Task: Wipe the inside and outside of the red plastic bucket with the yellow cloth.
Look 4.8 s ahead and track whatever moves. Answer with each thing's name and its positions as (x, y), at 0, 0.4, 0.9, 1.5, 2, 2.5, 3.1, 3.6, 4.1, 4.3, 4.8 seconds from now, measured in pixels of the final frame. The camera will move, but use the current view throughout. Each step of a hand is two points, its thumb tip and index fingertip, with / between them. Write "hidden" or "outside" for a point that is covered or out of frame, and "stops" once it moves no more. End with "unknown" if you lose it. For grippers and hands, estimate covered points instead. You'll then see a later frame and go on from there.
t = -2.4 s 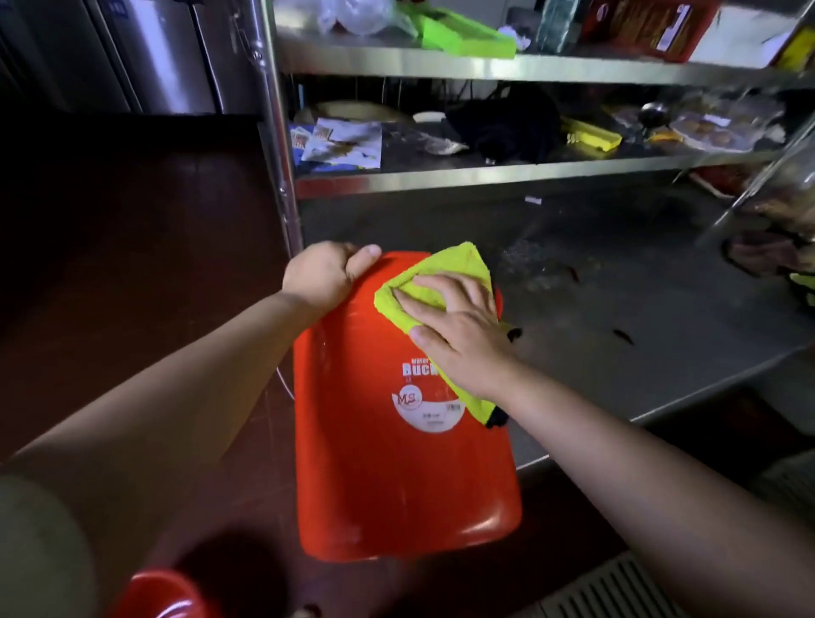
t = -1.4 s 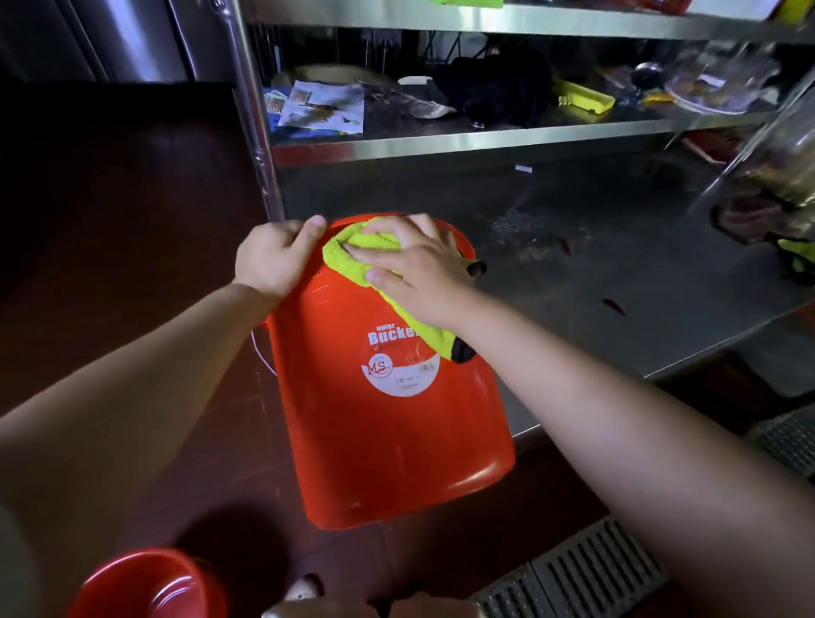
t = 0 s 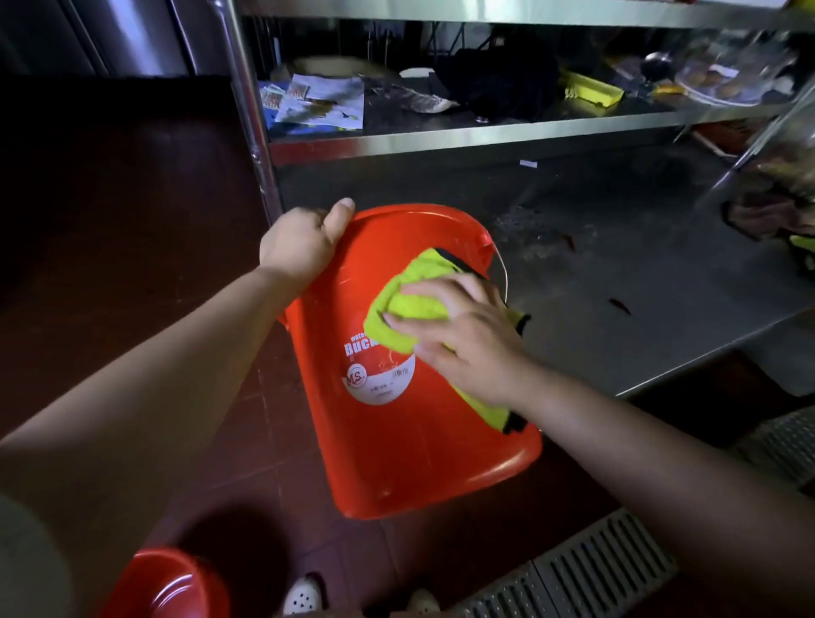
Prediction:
red plastic bucket: (402, 359) (395, 358) (396, 368) (372, 369) (375, 370) (369, 366) (400, 350) (390, 345) (392, 349) (383, 357) (370, 358)
yellow cloth with black trim: (441, 325) (455, 378) (413, 301) (425, 404) (393, 298) (452, 411) (402, 267) (440, 389) (394, 268) (408, 329) (419, 365)
left hand: (350, 196)/(329, 247) (332, 195)/(315, 244) (298, 214)/(285, 267) (336, 182)/(314, 228) (322, 191)/(298, 242) (317, 187)/(303, 236) (288, 200)/(273, 251) (344, 180)/(339, 219) (306, 193)/(298, 243) (287, 204)/(280, 254) (255, 224)/(251, 264)
right hand: (414, 335)/(384, 315) (429, 392)/(397, 379) (386, 300)/(360, 280) (393, 427)/(360, 416) (372, 297)/(344, 276) (427, 416)/(396, 394) (375, 263)/(349, 246) (416, 407)/(380, 399) (370, 259)/(347, 252) (384, 336)/(355, 327) (391, 371)/(364, 363)

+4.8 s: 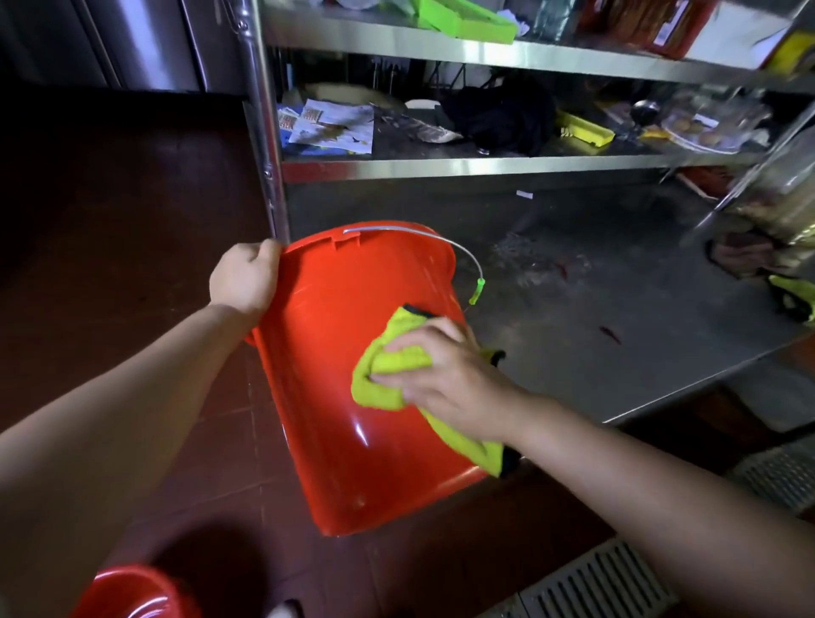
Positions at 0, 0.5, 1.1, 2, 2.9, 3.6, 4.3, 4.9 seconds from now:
red plastic bucket: (373, 372) (387, 374) (381, 378) (372, 381) (372, 378) (370, 367) (359, 373) (339, 371)
yellow cloth with black trim: (424, 380) (417, 284) (441, 409) (447, 435) (417, 353) (375, 274) (426, 369) (428, 342)
left hand: (272, 238)/(265, 276) (346, 222)/(329, 245) (358, 226)/(325, 255) (300, 238)/(276, 286) (353, 222)/(335, 242) (296, 220)/(292, 254) (277, 239)/(255, 285) (226, 266)/(213, 312)
right hand: (397, 385)/(371, 376) (396, 271)/(377, 252) (420, 411)/(391, 404) (427, 441)/(396, 432) (397, 355)/(368, 339) (350, 254)/(330, 241) (405, 364)/(380, 347) (409, 322)/(401, 303)

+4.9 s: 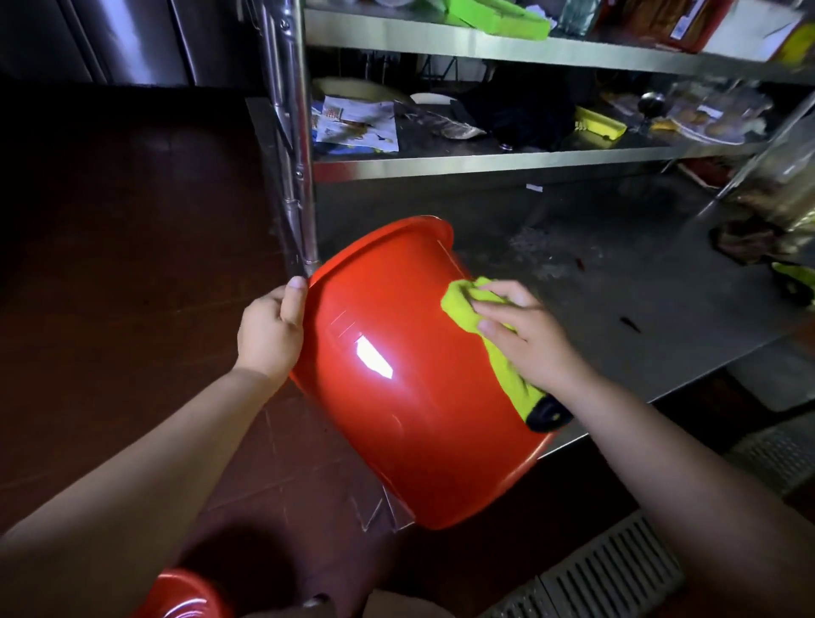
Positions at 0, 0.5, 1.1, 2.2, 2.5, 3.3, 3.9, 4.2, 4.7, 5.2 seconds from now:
red plastic bucket: (414, 372) (395, 383) (416, 350) (424, 342) (424, 341) (451, 331) (436, 324) (426, 322) stops
yellow cloth with black trim: (497, 342) (416, 340) (473, 347) (500, 361) (467, 319) (491, 363) (455, 264) (471, 371) (439, 237) (470, 360)
left hand: (299, 273)/(289, 319) (328, 260)/(345, 279) (392, 201)/(375, 246) (372, 199)/(363, 238) (358, 199)/(353, 237) (427, 182)/(409, 215) (400, 198)/(385, 212) (374, 204)/(374, 214) (361, 201)/(367, 210) (359, 204)/(372, 196)
right hand: (479, 322)/(465, 303) (387, 330)/(364, 304) (445, 360)/(421, 337) (487, 373)/(457, 370) (448, 326)/(425, 330) (481, 388)/(450, 377) (432, 270)/(408, 266) (460, 409)/(433, 402) (422, 234)/(404, 234) (454, 382)/(429, 382)

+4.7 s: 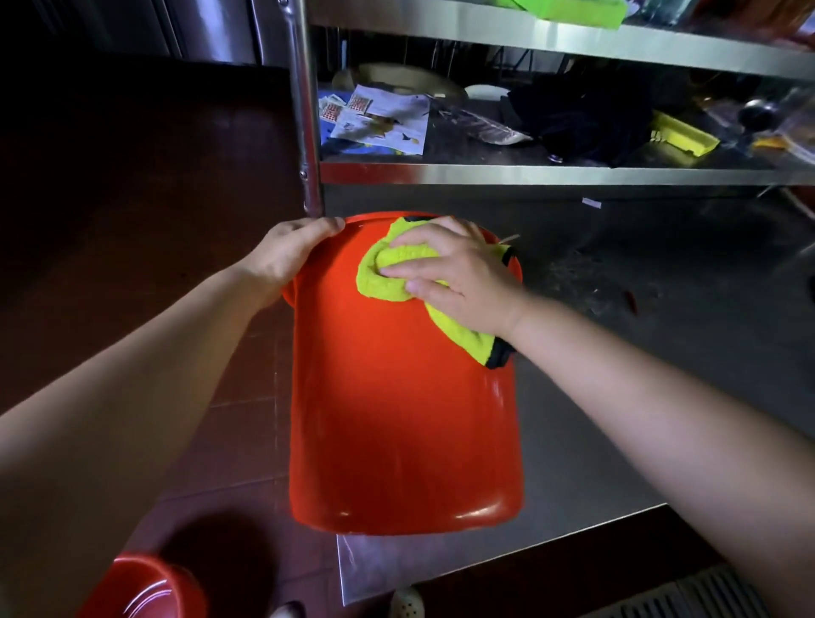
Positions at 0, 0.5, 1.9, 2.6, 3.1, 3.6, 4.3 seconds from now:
red plastic bucket: (405, 376) (405, 370) (412, 369) (432, 370) (421, 374) (405, 370) (418, 379)
yellow cloth with black trim: (428, 280) (431, 461) (470, 342) (474, 458) (463, 358) (460, 390) (443, 281)
left hand: (341, 222)/(349, 233) (337, 226)/(355, 217) (387, 202)/(386, 220) (358, 214)/(358, 200) (429, 201)/(425, 213) (381, 209)/(375, 216) (348, 218)/(359, 237)
right hand: (405, 274)/(384, 270) (401, 492)/(369, 483) (447, 340)/(424, 336) (448, 486)/(421, 477) (435, 360)/(412, 355) (432, 400)/(400, 394) (417, 271)/(395, 264)

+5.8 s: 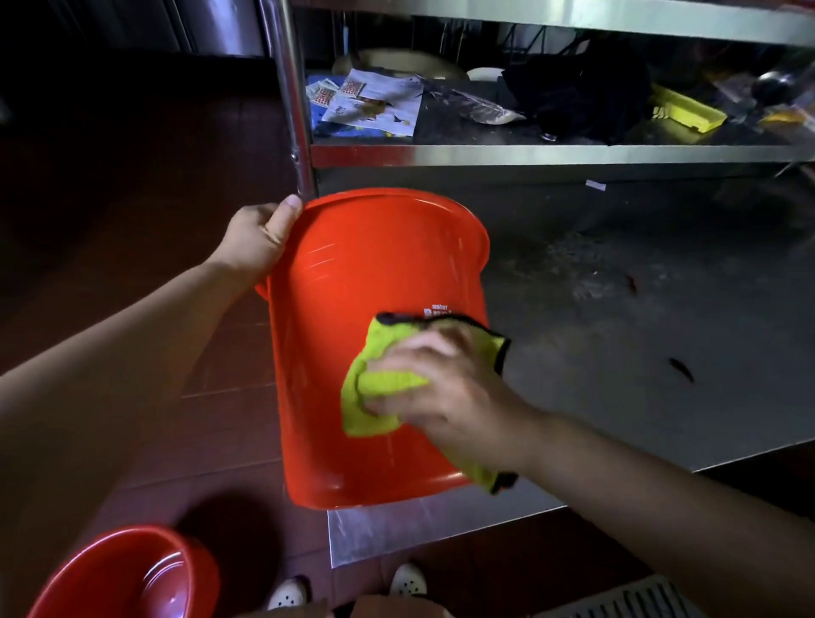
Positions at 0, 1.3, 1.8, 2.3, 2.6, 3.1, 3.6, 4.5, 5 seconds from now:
red plastic bucket: (379, 347) (388, 346) (390, 358) (378, 356) (384, 356) (377, 354) (381, 347) (372, 379) (386, 366)
yellow cloth with black trim: (424, 385) (441, 270) (447, 272) (410, 335) (469, 341) (458, 385) (495, 402) (389, 277) (455, 423)
left hand: (299, 197)/(297, 238) (345, 180)/(345, 203) (326, 204)/(332, 220) (361, 229)/(336, 231) (354, 226)/(324, 235) (360, 226)/(332, 230) (335, 227)/(315, 248) (308, 192)/(310, 253) (339, 197)/(324, 244)
right hand: (399, 397)/(368, 397) (429, 241)/(419, 213) (436, 234)/(430, 214) (386, 356)/(355, 318) (459, 310)/(448, 281) (441, 395)/(428, 345) (489, 372)/(478, 334) (361, 252)/(342, 236) (445, 441)/(401, 442)

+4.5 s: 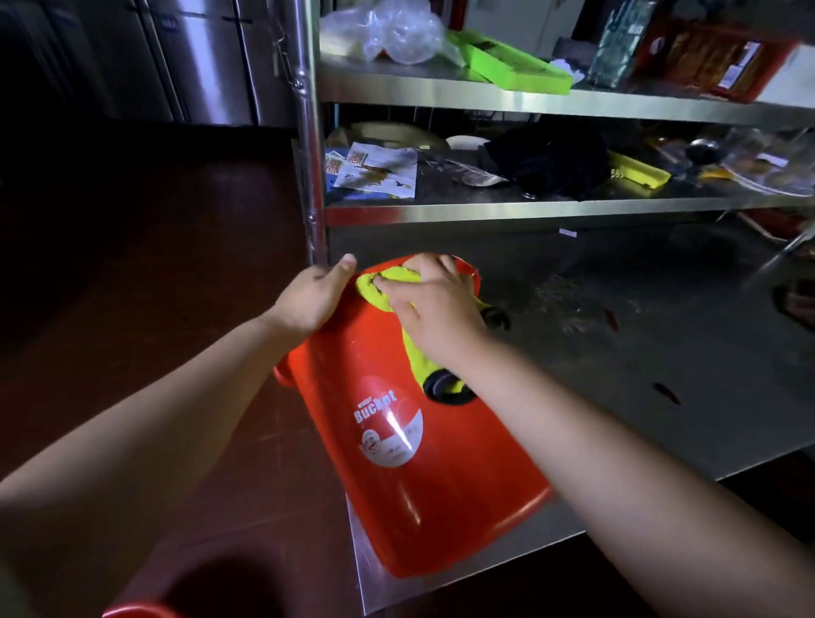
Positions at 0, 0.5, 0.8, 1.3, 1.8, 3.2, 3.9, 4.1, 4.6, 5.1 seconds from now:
red plastic bucket: (410, 410) (417, 399) (429, 395) (438, 395) (427, 399) (401, 414) (409, 444) (416, 436) (458, 335) (442, 320)
yellow cloth with black trim: (420, 319) (493, 442) (457, 337) (455, 337) (494, 434) (426, 379) (474, 412) (498, 412) (559, 431) (555, 460)
left hand: (355, 250)/(346, 301) (372, 253)/(357, 293) (362, 252)/(346, 287) (378, 250)/(372, 270) (396, 252)/(370, 280) (382, 256)/(358, 260) (382, 318)/(347, 293) (398, 307)/(368, 285) (446, 298)/(424, 257) (424, 347)/(415, 328)
right hand: (398, 298)/(377, 286) (487, 459)/(447, 463) (440, 332)/(417, 333) (435, 342)/(405, 339) (482, 444)/(448, 455) (407, 382)/(381, 382) (453, 423)/(426, 401) (483, 408)/(460, 388) (536, 411)/(542, 363) (545, 460)/(567, 405)

